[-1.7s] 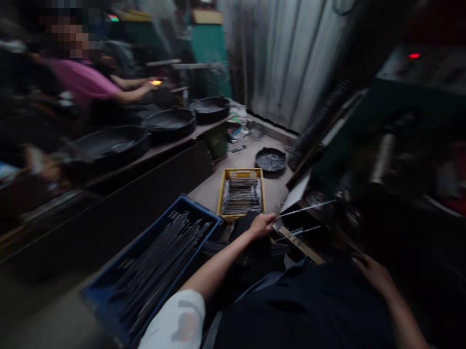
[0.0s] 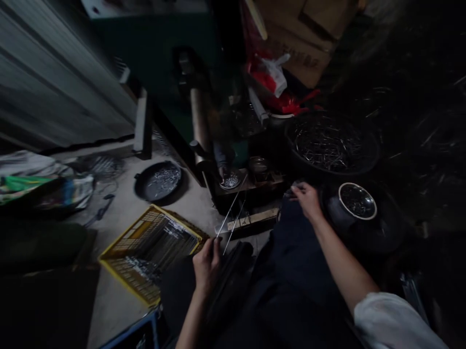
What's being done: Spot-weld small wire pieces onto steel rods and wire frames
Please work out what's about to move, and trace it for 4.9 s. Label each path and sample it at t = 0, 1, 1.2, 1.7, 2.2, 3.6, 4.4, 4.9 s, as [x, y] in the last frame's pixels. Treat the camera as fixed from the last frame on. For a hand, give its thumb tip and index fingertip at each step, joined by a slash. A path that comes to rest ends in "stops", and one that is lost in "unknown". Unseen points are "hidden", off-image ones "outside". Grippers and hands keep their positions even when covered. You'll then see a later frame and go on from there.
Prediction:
long steel rod: [227, 215] [214, 223] [214, 219] [210, 217] [212, 213] hidden [231, 196] [232, 191]
short wire piece: [296, 187] [231, 188] [229, 186] [225, 186] [227, 183] hidden [203, 186] hidden
left hand: [219, 240]/[221, 241] [203, 265]/[207, 258] [205, 265]/[207, 256] [200, 258]/[205, 250] [202, 248]/[210, 247] unknown
right hand: [293, 188]/[295, 189] [222, 194]/[229, 194] [221, 193]/[230, 194] [220, 188]/[229, 189] [225, 183]/[232, 184] [346, 204]/[348, 202] [360, 194]/[360, 196] [242, 205]/[248, 204]

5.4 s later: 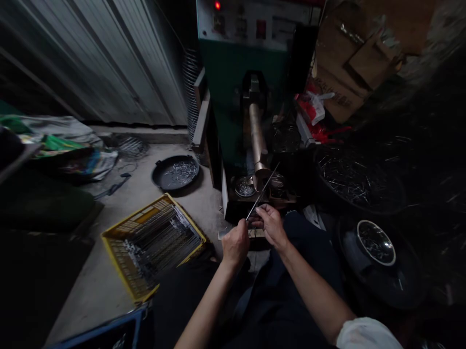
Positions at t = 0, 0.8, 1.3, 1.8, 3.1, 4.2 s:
long steel rod: [260, 195] [264, 190] [258, 194] [257, 195] [272, 180] [130, 251]
short wire piece: [258, 208] [263, 201] [262, 195] [262, 193] [266, 189] hidden
left hand: [246, 224]/[246, 227] [249, 217]/[250, 220] [248, 212]/[250, 214] [247, 211]/[250, 212] [251, 200]/[251, 202] [138, 254]/[136, 253]
right hand: [256, 207]/[258, 211] [259, 202]/[260, 202] [259, 197]/[261, 200] [259, 196]/[260, 197] [265, 191]/[265, 197] [239, 293]/[242, 286]

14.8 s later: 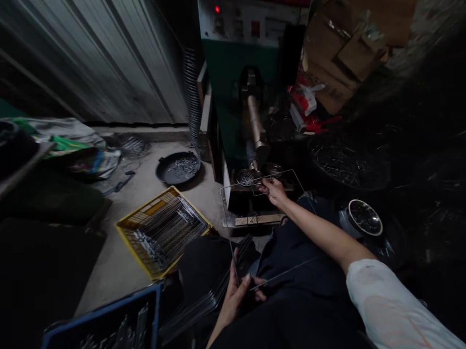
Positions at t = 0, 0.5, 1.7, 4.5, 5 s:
large rectangular wire frame: [269, 225] [274, 225] [278, 218] hidden hidden
small U-shaped wire piece: [261, 187] [265, 185] [267, 177] hidden hidden
left hand: [248, 272]/[232, 254] [254, 270]/[239, 251] [260, 267]/[245, 245] unknown
right hand: [261, 177]/[267, 179] [266, 173]/[271, 176] [269, 166]/[274, 168] [341, 175]/[341, 174] unknown

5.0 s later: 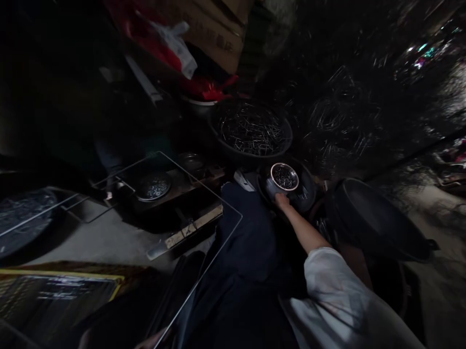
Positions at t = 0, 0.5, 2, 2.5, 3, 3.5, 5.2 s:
large rectangular wire frame: hidden [143, 250] [142, 246] [122, 235] [41, 172] [38, 164] hidden
small U-shaped wire piece: hidden [86, 208] [66, 199] [42, 189] outside outside hidden
straight wire crosspiece: hidden hidden [156, 241] [143, 234] [43, 173] [42, 167] hidden

